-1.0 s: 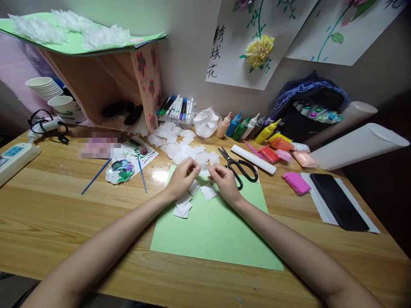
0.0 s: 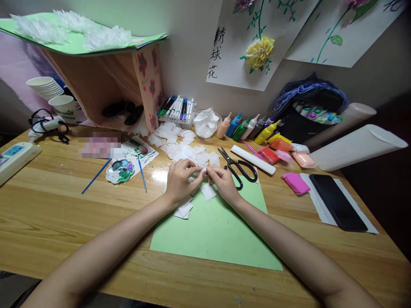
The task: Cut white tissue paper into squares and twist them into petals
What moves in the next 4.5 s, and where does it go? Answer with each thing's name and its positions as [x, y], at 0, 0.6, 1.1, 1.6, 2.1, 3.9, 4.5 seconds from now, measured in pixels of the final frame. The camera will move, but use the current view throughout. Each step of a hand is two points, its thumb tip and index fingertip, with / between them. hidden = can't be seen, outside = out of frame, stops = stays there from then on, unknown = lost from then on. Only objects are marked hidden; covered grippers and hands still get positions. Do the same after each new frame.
left hand: [204, 172]/[203, 170] [201, 173]/[202, 172] [202, 173]/[204, 171] [200, 170]/[200, 170] [193, 163]/[193, 169] [188, 175]/[224, 189] [199, 171]/[198, 178]
right hand: [207, 168]/[207, 180] [203, 174]/[200, 177] [205, 173]/[201, 175] [205, 173]/[203, 175] [206, 171]/[205, 175] [214, 188]/[215, 185] [214, 189]/[211, 190]

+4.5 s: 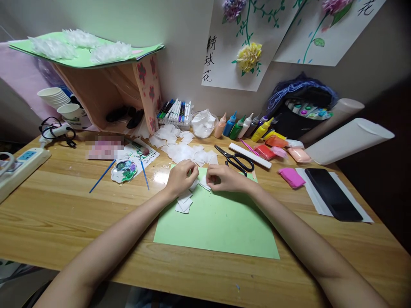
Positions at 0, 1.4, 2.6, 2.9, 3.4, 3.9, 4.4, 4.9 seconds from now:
layered white tissue square: hidden [198, 181] [200, 176] [199, 177] [202, 172] [202, 166] stops
left hand: [197, 168]/[197, 175] [198, 180]/[193, 185] [200, 175]/[194, 181] [199, 176]/[194, 182] [203, 173]/[198, 174] [200, 164]/[195, 172] [201, 169]/[202, 166] [201, 172]/[200, 173]
right hand: [213, 185]/[210, 186] [211, 163]/[212, 167] [201, 173]/[202, 179] [200, 176]/[198, 179] [203, 172]/[202, 175] [203, 171]/[205, 172] [203, 171]/[204, 174] [203, 171]/[202, 176]

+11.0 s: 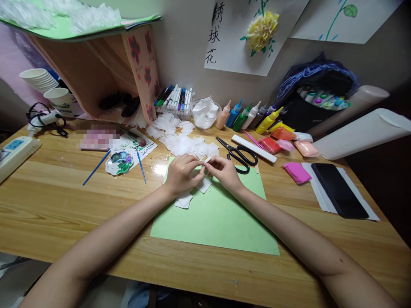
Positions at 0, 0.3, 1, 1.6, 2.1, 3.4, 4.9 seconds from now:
left hand: [203, 168]/[204, 166] [203, 167]/[203, 167] [196, 162]/[196, 164] [181, 151]/[182, 154] [204, 164]/[203, 163] [203, 164]/[201, 163] [200, 165]/[197, 169]
right hand: [204, 165]/[207, 168] [204, 166]/[206, 168] [205, 168]/[209, 171] [213, 161]/[214, 163] [207, 163]/[206, 165] [206, 162]/[209, 175] [203, 168]/[200, 170]

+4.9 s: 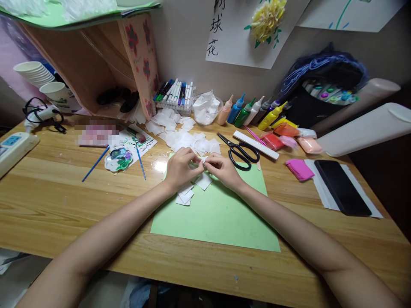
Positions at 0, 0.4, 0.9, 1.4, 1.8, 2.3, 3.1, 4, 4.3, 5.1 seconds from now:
left hand: [201, 162]/[198, 165] [205, 162]/[200, 162] [199, 155]/[196, 156] [204, 162]/[203, 159] [202, 162]/[199, 164] [201, 162]/[199, 165] [202, 161]/[200, 164] [203, 160]/[204, 162] [205, 162]/[206, 161] [201, 161]/[200, 162]
right hand: [204, 164]/[200, 167] [210, 156]/[206, 166] [206, 159]/[206, 163] [207, 157]/[207, 168] [206, 159]/[209, 171] [204, 163]/[203, 169] [205, 162]/[205, 169] [205, 161]/[206, 166] [205, 162]/[208, 164] [208, 162]/[211, 167]

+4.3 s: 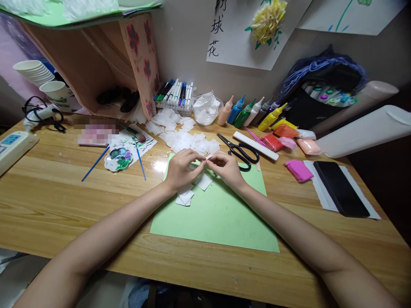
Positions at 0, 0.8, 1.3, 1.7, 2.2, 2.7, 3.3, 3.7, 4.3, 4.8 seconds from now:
left hand: [205, 162]/[206, 161] [201, 162]/[200, 163] [197, 159]/[197, 160] [198, 160]/[199, 160] [187, 150]/[187, 154] [202, 158]/[203, 156] [202, 156]/[198, 161] [199, 157]/[199, 154] [203, 161]/[200, 164] [201, 161]/[198, 166]
right hand: [205, 162]/[208, 165] [208, 162]/[211, 167] [210, 162]/[215, 165] [207, 164]/[211, 167] [214, 157]/[216, 161] [208, 159]/[211, 163] [204, 162]/[204, 165] [206, 159]/[206, 162] [206, 160]/[205, 168] [204, 164]/[201, 164]

